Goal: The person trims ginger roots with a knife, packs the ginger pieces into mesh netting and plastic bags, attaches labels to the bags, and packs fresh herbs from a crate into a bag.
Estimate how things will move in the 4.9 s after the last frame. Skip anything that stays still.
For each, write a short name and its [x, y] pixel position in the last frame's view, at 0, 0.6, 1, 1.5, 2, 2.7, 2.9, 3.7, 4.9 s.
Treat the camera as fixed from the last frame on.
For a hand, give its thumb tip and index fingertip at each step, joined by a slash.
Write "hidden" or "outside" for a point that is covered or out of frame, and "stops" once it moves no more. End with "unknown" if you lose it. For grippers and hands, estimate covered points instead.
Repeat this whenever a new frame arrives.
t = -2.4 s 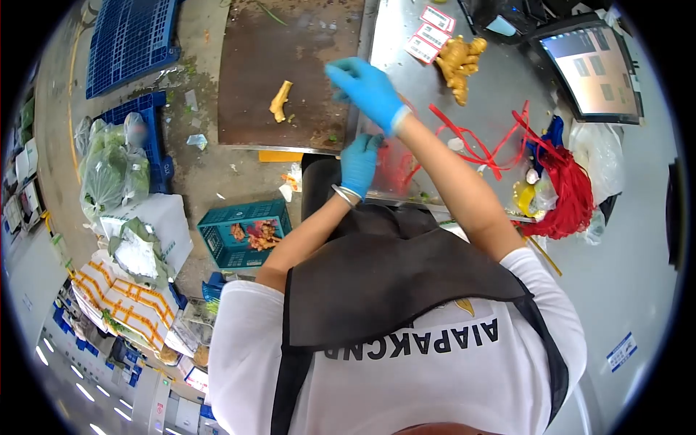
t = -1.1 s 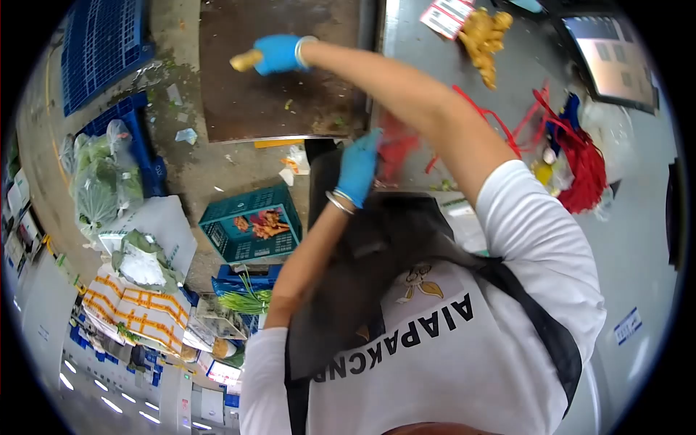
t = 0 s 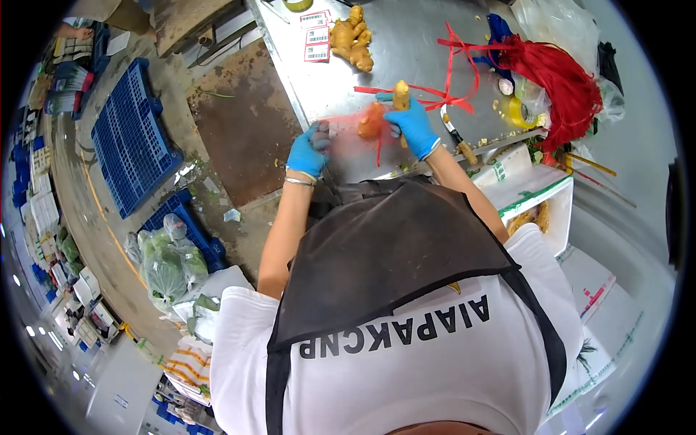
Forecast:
slender ginger piece: [401, 98] [435, 70] [374, 97] [354, 118] [335, 123] [366, 88] [380, 90] [389, 146] [371, 88]
red mesh bag with ginger: [361, 124] [365, 113] [363, 121] [339, 124] [323, 130] [335, 113] [337, 120] [361, 135] [364, 97]
left hand: [313, 122]/[323, 118] [345, 102]/[354, 101] [344, 98]/[353, 97] [301, 108]/[315, 104] [283, 112]/[300, 106] [326, 115]/[318, 100] [287, 125]/[287, 120] [338, 109]/[352, 120] [296, 93]/[304, 78]
right hand: [389, 115]/[382, 101] [428, 76]/[433, 69] [376, 111]/[369, 87] [376, 123]/[363, 99] [345, 126]/[335, 103] [363, 111]/[353, 90] [381, 97]/[359, 97] [384, 154]/[401, 163] [431, 76]/[408, 57]

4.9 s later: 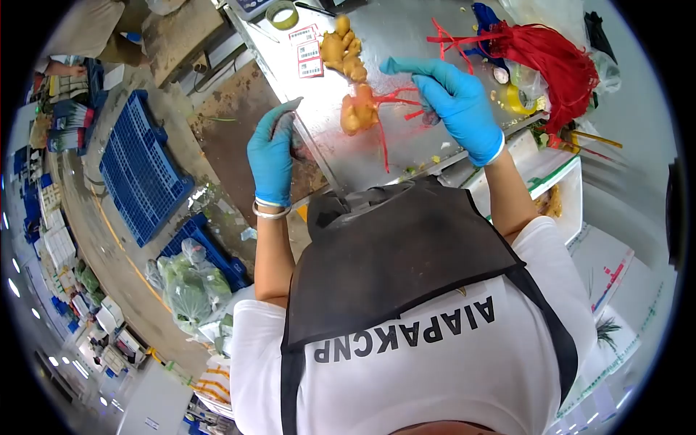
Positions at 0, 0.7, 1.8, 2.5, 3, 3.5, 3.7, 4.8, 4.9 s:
slender ginger piece: [364, 104] hidden [445, 125] [381, 158] hidden hidden hidden hidden hidden
red mesh bag with ginger: [359, 114] [385, 137] [460, 126] [397, 155] [352, 133] [370, 141] [368, 149] [366, 138] [361, 141]
left hand: [294, 117]/[299, 101] [376, 133]/[375, 108] [425, 100]/[433, 100] [348, 127]/[354, 113] [347, 130]/[356, 121] [366, 131]/[367, 132] [362, 132]/[363, 138] [356, 127]/[359, 124] [349, 124]/[346, 118]
right hand: [421, 85]/[396, 69] [339, 133]/[323, 118] [351, 126]/[336, 125] [375, 81]/[355, 82] [354, 149]/[358, 144] [368, 118]/[375, 116] [364, 121]/[366, 124] [375, 136]/[372, 127] [365, 138]/[362, 129]

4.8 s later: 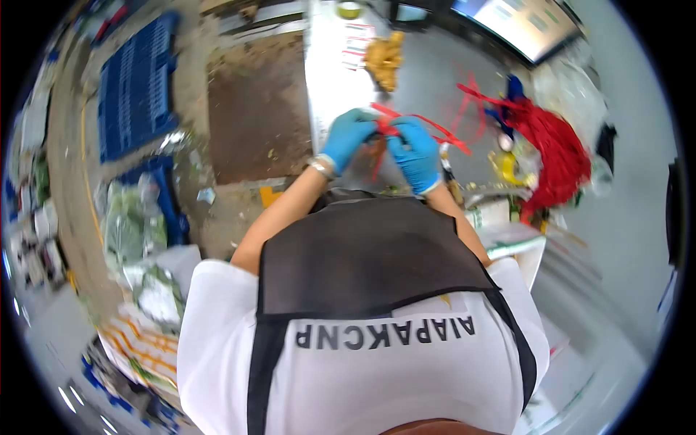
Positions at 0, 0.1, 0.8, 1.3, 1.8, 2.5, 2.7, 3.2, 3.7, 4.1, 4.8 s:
red mesh bag with ginger: [381, 136] [376, 136] [240, 153] [261, 267] hidden hidden hidden hidden hidden hidden hidden
knobby ginger cluster: [384, 60] [384, 60] [384, 60] [384, 60] [384, 60] [440, 56] stops
pair of red and white labels: [355, 52] [355, 52] [355, 52] [355, 52] [355, 52] [355, 52] [355, 52] [355, 52] [339, 77] [354, 75] [379, 73]
left hand: [375, 124]/[377, 123] [370, 118]/[369, 112] [255, 182]/[266, 178] [259, 268]/[263, 271] [237, 233]/[239, 228] [323, 138]/[325, 135] [329, 151]/[330, 149] [341, 156]/[342, 149] [354, 98]/[354, 81] [407, 69]/[406, 67] [375, 193]/[364, 191]
right hand: [392, 136]/[393, 127] [384, 133]/[385, 124] [226, 133]/[224, 136] [269, 192]/[270, 177] [343, 124]/[353, 99] [453, 66]/[435, 74] [438, 115]/[429, 122] [412, 212]/[407, 213] [381, 251]/[377, 250] [407, 229]/[402, 227] [423, 200]/[425, 196]

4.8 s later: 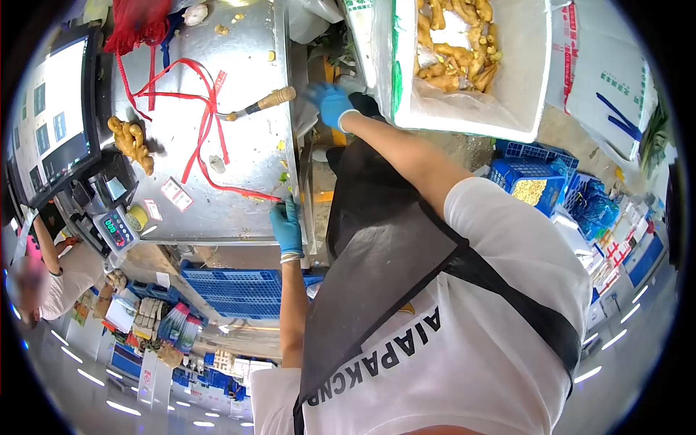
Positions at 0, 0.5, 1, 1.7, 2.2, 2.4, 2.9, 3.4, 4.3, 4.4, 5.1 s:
clear plastic bag: hidden hidden [320, 112] [348, 124] [337, 206] [299, 204] [263, 219] [299, 193] [356, 103] [328, 98] [391, 201]
left hand: [289, 200]/[290, 207] [289, 202]/[290, 207] [292, 204]/[290, 208] [293, 204]/[291, 209] [351, 242]/[303, 198] [307, 217]/[296, 199] [294, 230]/[295, 220] [273, 246]/[225, 236] [313, 143]/[304, 129] [292, 141]/[285, 126] [413, 125]/[411, 124]
right hand: [316, 101]/[312, 96] [310, 55]/[316, 40] [343, 93]/[338, 92] [380, 140]/[391, 133] [344, 187]/[345, 190] [293, 227]/[296, 222] [284, 239]/[288, 228] [309, 148]/[311, 148] outside/[483, 0] [494, 2]/[485, 3] [486, 138]/[454, 154]

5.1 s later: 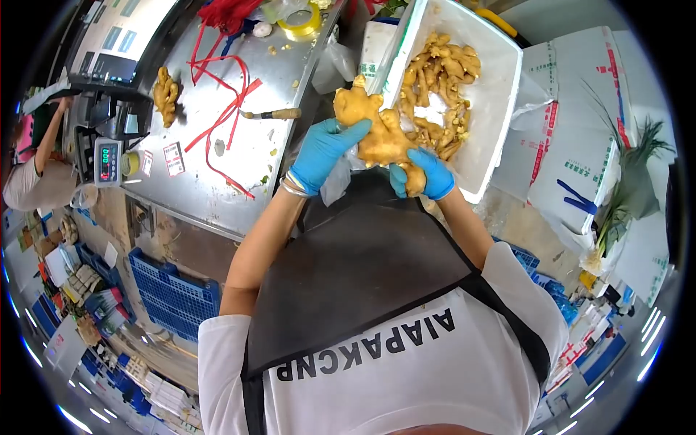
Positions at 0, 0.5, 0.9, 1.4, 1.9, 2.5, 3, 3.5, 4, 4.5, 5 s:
clear plastic bag: [339, 176] [372, 164] [333, 143] [327, 134] [323, 121] [231, 146] [235, 179] [201, 230] [201, 277] [217, 253] [217, 253]
large branched ginger root: [378, 133] [407, 126] [382, 126] [381, 170] [375, 147] [318, 156] [235, 179] [214, 206] [207, 261] [219, 249] [219, 249]
left hand: [365, 125]/[366, 130] [397, 105]/[398, 118] [406, 138]/[396, 129] [388, 184]/[387, 164] [382, 152]/[380, 140] [210, 170]/[207, 168] [225, 238]/[221, 232] [173, 288]/[176, 280] [202, 306]/[204, 301] [199, 281]/[194, 288] [265, 140]/[249, 120]
right hand: [414, 150]/[392, 162] [431, 146]/[414, 144] [427, 142]/[431, 110] [404, 129]/[405, 132] [397, 139]/[391, 107] [315, 162]/[303, 166] [221, 195]/[225, 193] [172, 182]/[177, 179] [168, 264]/[170, 264] [222, 174]/[216, 163] [462, 120]/[458, 118]

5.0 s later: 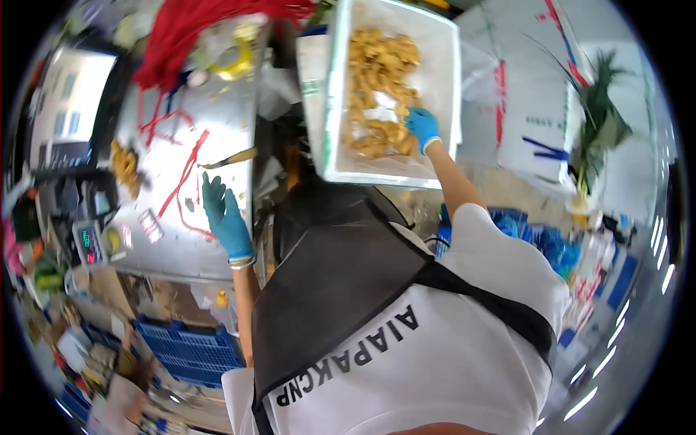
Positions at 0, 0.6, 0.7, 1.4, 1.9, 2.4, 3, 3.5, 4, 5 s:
clear plastic bag: [217, 301] [217, 301] [217, 301] [217, 301] [217, 301] [208, 302] [207, 304] [211, 299] [207, 307] [184, 331]
large branched ginger root: [221, 298] [221, 298] [221, 298] [221, 298] [221, 298] [221, 298] [221, 298] [221, 298] [221, 298] [203, 296]
chunky ginger root: hidden hidden hidden [383, 98] [212, 318] [222, 305] [223, 311] hidden hidden hidden
left hand: [229, 193]/[208, 178] [281, 156]/[271, 137] [277, 163]/[267, 145] [265, 200]/[254, 185] [220, 342]/[213, 356] [224, 329]/[229, 326] [223, 327]/[230, 329] [223, 326]/[232, 326] [214, 322]/[228, 334] [185, 381]/[170, 364]
right hand: [412, 111]/[408, 110] [358, 89]/[369, 88] [373, 77]/[373, 79] [404, 89]/[384, 85] [204, 321]/[211, 317] [211, 309]/[216, 309] [214, 316]/[219, 316] [201, 326]/[209, 326] [200, 311]/[207, 310] [159, 308]/[165, 304]

